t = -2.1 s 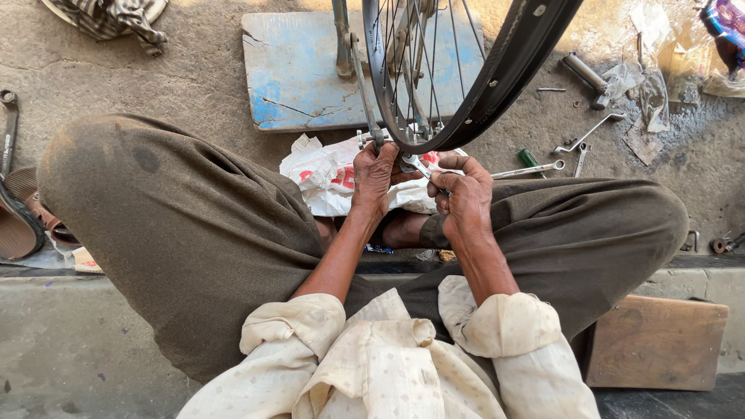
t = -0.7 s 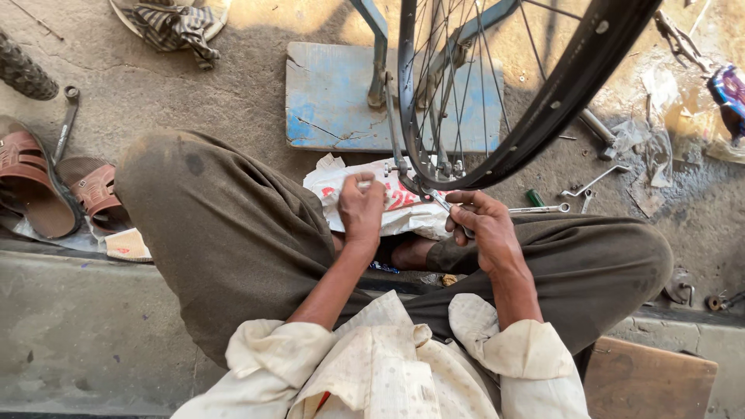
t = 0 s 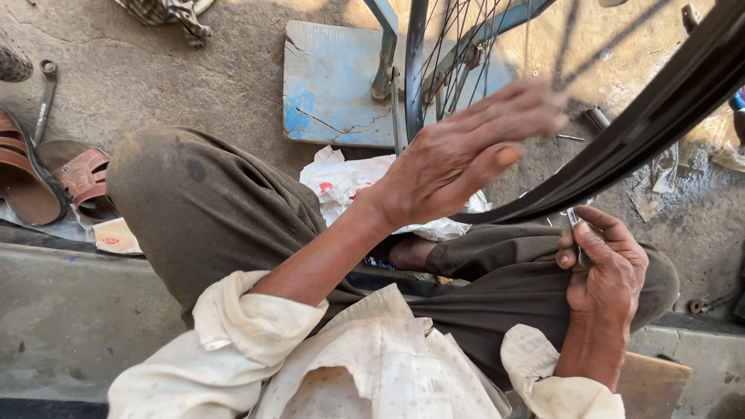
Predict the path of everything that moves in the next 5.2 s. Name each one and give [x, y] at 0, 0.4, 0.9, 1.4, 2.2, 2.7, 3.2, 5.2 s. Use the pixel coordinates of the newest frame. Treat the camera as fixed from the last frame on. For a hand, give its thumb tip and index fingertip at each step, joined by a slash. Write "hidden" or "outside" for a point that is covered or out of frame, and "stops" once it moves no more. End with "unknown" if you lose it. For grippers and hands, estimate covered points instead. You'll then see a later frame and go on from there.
black spoked bicycle wheel: [547, 93] [551, 100] [547, 105] [550, 100] [554, 121] [418, 97] [541, 92] [569, 54]
small silver spanner: [576, 229] [625, 272] hidden hidden hidden hidden hidden hidden
left hand: [507, 158]/[541, 128] [376, 86]/[404, 113] [365, 48]/[408, 71] [440, 16]/[439, 14] [444, 66]/[443, 41] [393, 38]/[396, 43] [417, 47]/[416, 68] outside
right hand: [582, 224]/[583, 210] [648, 245]/[657, 230] [571, 335]/[561, 326] [514, 349]/[511, 347] [516, 357]/[518, 355] [487, 375]/[492, 369] [684, 357]/[681, 349] [472, 222]/[474, 198]

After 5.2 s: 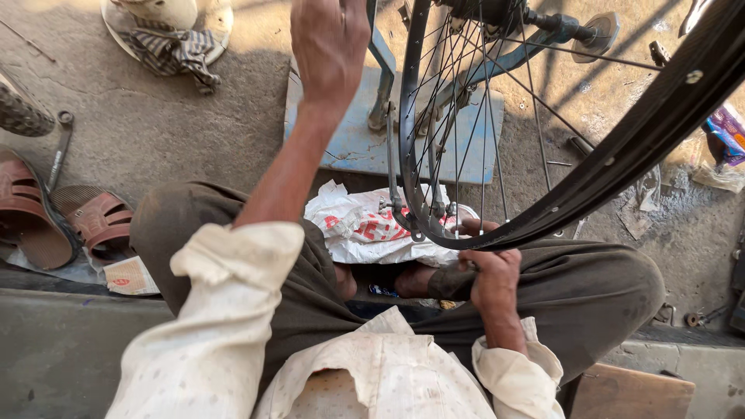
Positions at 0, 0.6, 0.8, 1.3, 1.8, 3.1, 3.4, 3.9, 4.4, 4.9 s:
black spoked bicycle wheel: [541, 99] [510, 68] [510, 97] [519, 133] [523, 148] [517, 129] [526, 112] [527, 111] [517, 118] [511, 123]
round metal spoke key: hidden [528, 212] [542, 237] hidden hidden [466, 235] [472, 204] [460, 193] [462, 179] [448, 203]
left hand: outside [383, 366]/[378, 366] [385, 315]/[378, 314] [372, 173]/[381, 181] [339, 158]/[361, 166] [447, 160]/[434, 128] [456, 149]/[446, 124] [481, 159]/[458, 163] [476, 131]/[444, 172] [446, 193]/[448, 192]
right hand: [466, 247]/[467, 225] [535, 168]/[543, 146] [550, 173]/[544, 153] [501, 250]/[507, 232] [437, 282]/[440, 275] [466, 245]/[474, 220] [479, 211]/[486, 190] [470, 200]/[475, 180] [475, 185]/[480, 165] [454, 204]/[459, 186]

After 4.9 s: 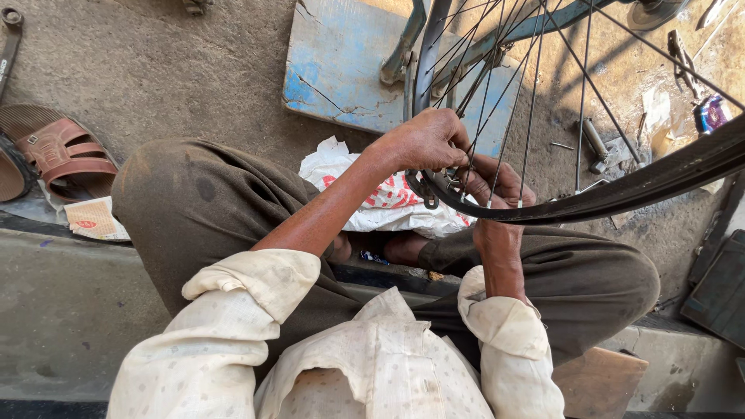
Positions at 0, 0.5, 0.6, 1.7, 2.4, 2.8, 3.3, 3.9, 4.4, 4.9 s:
black spoked bicycle wheel: [559, 93] [559, 93] [559, 93] [559, 93] [559, 93] [559, 93] [559, 93] [559, 93] [561, 84] [563, 78]
round metal spoke key: [459, 175] [454, 178] [457, 176] [459, 159] [446, 172] [448, 177] [444, 180] [445, 178] [458, 178] [473, 184]
left hand: [458, 163]/[458, 162] [459, 168]/[452, 169] [469, 161]/[455, 170] [470, 140]/[467, 147] [453, 166]/[461, 155] [452, 178]/[451, 169] [468, 166]/[456, 170] [463, 159]/[457, 151] [486, 148]/[466, 115] [499, 151]/[474, 118]
right hand: [468, 175]/[474, 157] [463, 178]/[472, 162] [476, 176]/[482, 159] [470, 165]/[486, 140] [457, 179]/[464, 164] [462, 187]/[470, 164] [465, 172]/[451, 162] [455, 185]/[459, 156] [467, 172]/[473, 162] [490, 171]/[492, 171]

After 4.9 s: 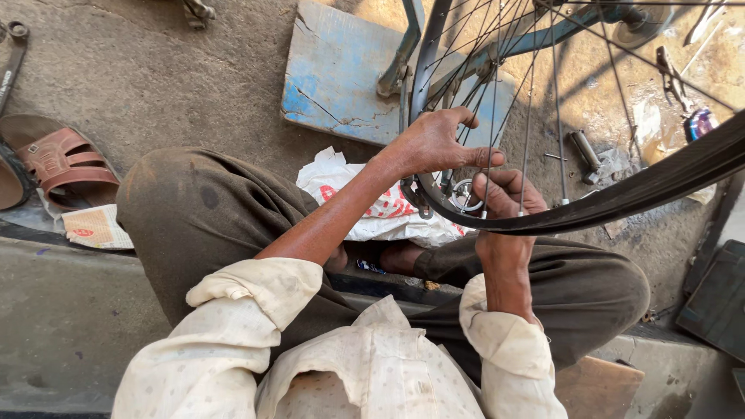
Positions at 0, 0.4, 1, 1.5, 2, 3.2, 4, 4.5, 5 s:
black spoked bicycle wheel: [553, 93] [554, 87] [551, 98] outside stops
round metal spoke key: [468, 194] [478, 193] [446, 176] [445, 184] [447, 191] [423, 171] [412, 160] [434, 177] [429, 176]
left hand: [493, 162]/[469, 130] [498, 164]/[473, 120] [473, 114]/[456, 143] [460, 177]/[458, 173] [460, 190]/[457, 184] [431, 155]/[419, 165] [426, 150]/[410, 155] [429, 175]/[448, 163] [449, 144]/[437, 153]
right hand: [484, 181]/[486, 182] [486, 179]/[485, 178] [452, 172]/[455, 163] [465, 177]/[461, 165] [470, 199]/[470, 180] [437, 160]/[429, 150] [433, 145]/[420, 139] [451, 179]/[438, 164] [444, 174]/[430, 154]

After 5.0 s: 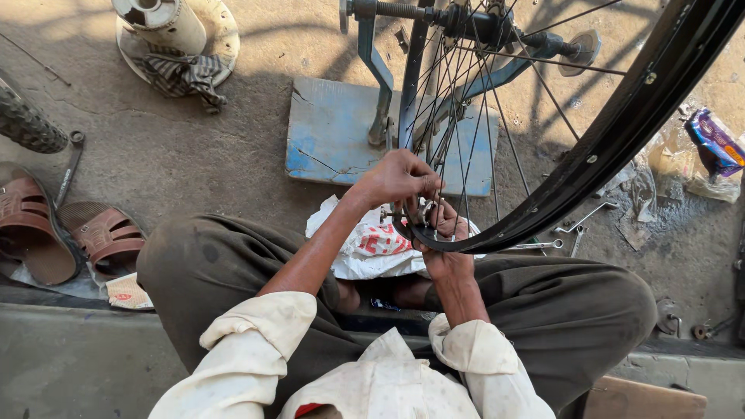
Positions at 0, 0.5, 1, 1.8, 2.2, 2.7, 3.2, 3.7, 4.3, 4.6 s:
black spoked bicycle wheel: [524, 93] [528, 82] [541, 47] [532, 80] [529, 90] [524, 97] stops
round metal spoke key: [428, 211] [436, 216] [442, 215] [453, 206] [446, 210] [447, 217] [448, 214] [441, 225] [441, 219] [442, 225]
left hand: [441, 180]/[434, 189] [452, 177]/[429, 157] [456, 186]/[435, 172] [471, 185]/[448, 184] [477, 188]/[453, 183] [450, 204]/[461, 201] [447, 220]/[459, 209] [443, 203]/[437, 198] [434, 219]/[454, 209] [438, 211]/[435, 202]
right hand: [441, 207]/[427, 191] [443, 213]/[439, 200] [449, 208]/[442, 197] [464, 202]/[465, 190] [449, 207]/[449, 197] [449, 210]/[452, 201] [464, 221]/[460, 208] [451, 220]/[447, 207] [462, 218]/[447, 221] [449, 226]/[444, 211]

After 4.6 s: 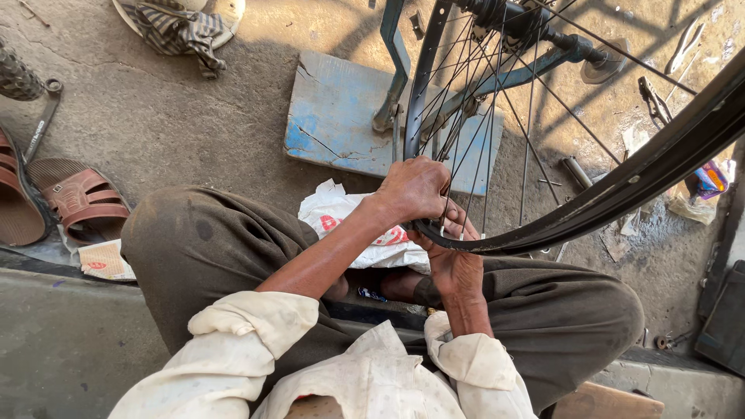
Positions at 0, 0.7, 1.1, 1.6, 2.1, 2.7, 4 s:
black spoked bicycle wheel: [541, 99] [546, 104] [538, 111] [536, 120] stops
round metal spoke key: [440, 219] [434, 209] [477, 233] [474, 245] [478, 242] [489, 247] [489, 238]
left hand: [437, 204]/[435, 195] [460, 142]/[448, 128] [452, 181]/[440, 133] [446, 145]/[430, 112] [484, 178]/[503, 158] [426, 111]/[443, 121] [470, 167]/[454, 137]
right hand: [450, 221]/[445, 205] [448, 200]/[432, 191] [474, 224]/[472, 217] [473, 245]/[474, 233] [484, 247]/[481, 231] [506, 239]/[499, 229] [495, 240]/[500, 218]

